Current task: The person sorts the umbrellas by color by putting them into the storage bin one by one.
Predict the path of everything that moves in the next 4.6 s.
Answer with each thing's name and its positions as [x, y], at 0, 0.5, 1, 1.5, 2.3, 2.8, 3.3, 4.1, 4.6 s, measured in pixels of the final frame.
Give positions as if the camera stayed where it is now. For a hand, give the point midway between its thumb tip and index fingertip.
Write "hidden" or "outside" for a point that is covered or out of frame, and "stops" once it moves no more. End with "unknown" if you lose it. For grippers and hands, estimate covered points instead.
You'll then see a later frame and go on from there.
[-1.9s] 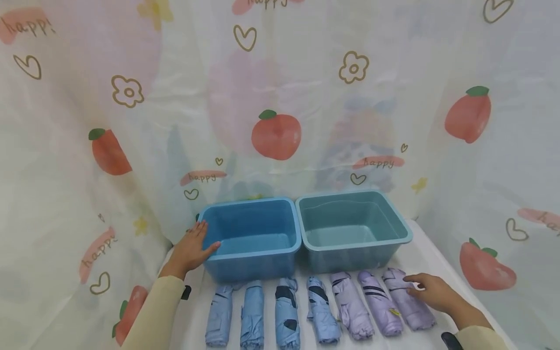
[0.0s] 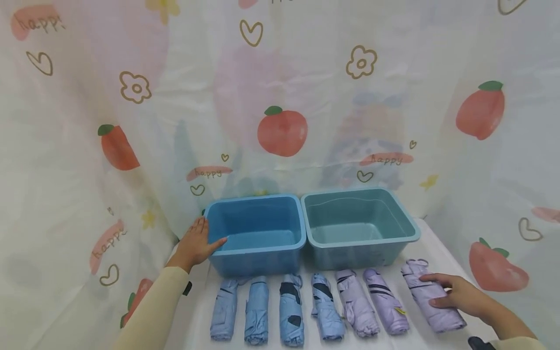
lavender folded umbrella: [433, 297] [433, 256] [385, 212] [365, 220] [339, 232] [332, 233] [326, 234] [321, 235] [321, 235]
right hand: [433, 288] [434, 251] [388, 208] [367, 216] [347, 233] [342, 234] [330, 234] [337, 220] [358, 212]

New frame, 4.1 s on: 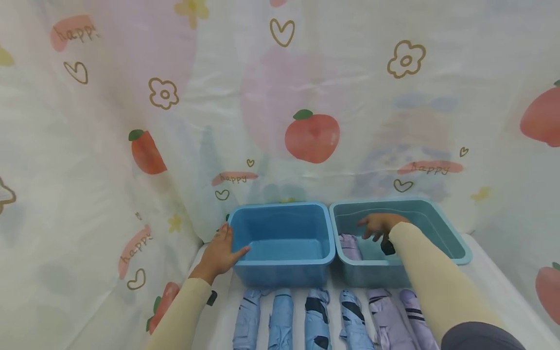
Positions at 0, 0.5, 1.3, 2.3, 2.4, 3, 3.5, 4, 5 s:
purple folded umbrella with dark stripes: [418, 321] [418, 321] [418, 321] [430, 334] [428, 334] [435, 338] [466, 333] [458, 268] [398, 237]
right hand: [370, 232] [396, 226] [451, 277] [430, 320] [428, 319] [434, 324] [460, 315] [455, 257] [397, 232]

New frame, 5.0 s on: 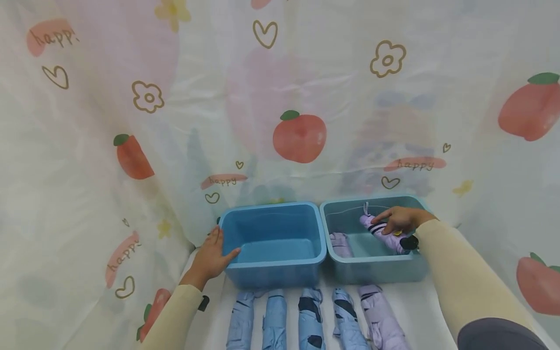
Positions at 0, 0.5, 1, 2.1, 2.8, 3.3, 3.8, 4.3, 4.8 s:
purple folded umbrella with dark stripes: [386, 233] [375, 244] [369, 244] [358, 245] stops
right hand: [386, 228] [378, 241] [379, 244] [362, 243] [369, 238] [381, 226] [409, 254] [408, 300] [387, 307]

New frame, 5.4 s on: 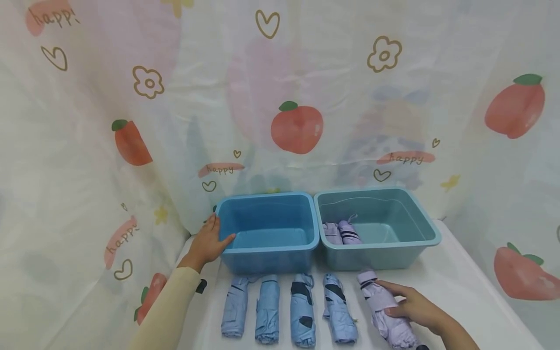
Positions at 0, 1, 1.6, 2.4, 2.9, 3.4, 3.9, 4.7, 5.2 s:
pale lilac folded umbrella: [387, 311] [407, 235] [390, 222] [379, 232] [374, 234] [372, 233] [365, 234] stops
right hand: [390, 295] [411, 222] [390, 210] [385, 226] [385, 232] [377, 231] [372, 232] [376, 215] [390, 225]

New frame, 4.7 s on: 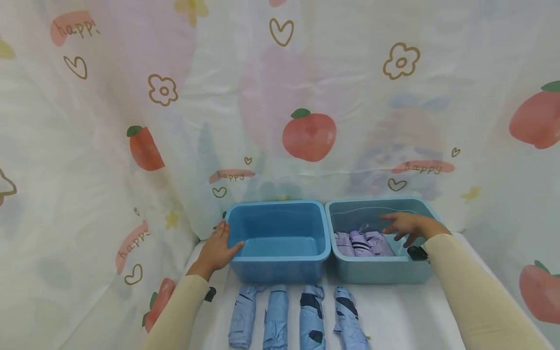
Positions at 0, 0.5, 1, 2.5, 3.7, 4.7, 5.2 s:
light blue folded umbrella with dark patches: [350, 320] [350, 320] [350, 320] [346, 323] [416, 303] [422, 229] [413, 233]
right hand: [390, 225] [406, 237] [420, 276] [347, 319] [421, 294] [423, 220] [412, 228]

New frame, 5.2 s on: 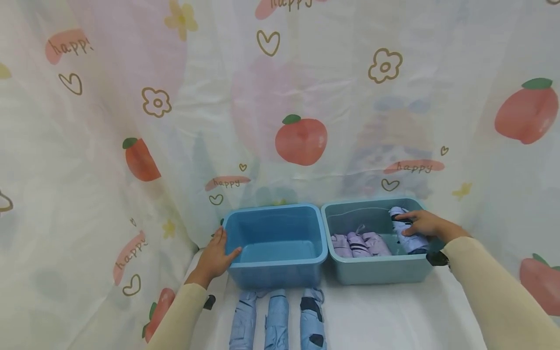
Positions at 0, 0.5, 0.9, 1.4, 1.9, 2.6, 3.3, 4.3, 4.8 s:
light blue folded umbrella with dark patches: [409, 231] [408, 237] [399, 242] [394, 242] [390, 241] [392, 244] stops
right hand: [407, 227] [407, 233] [406, 240] unknown

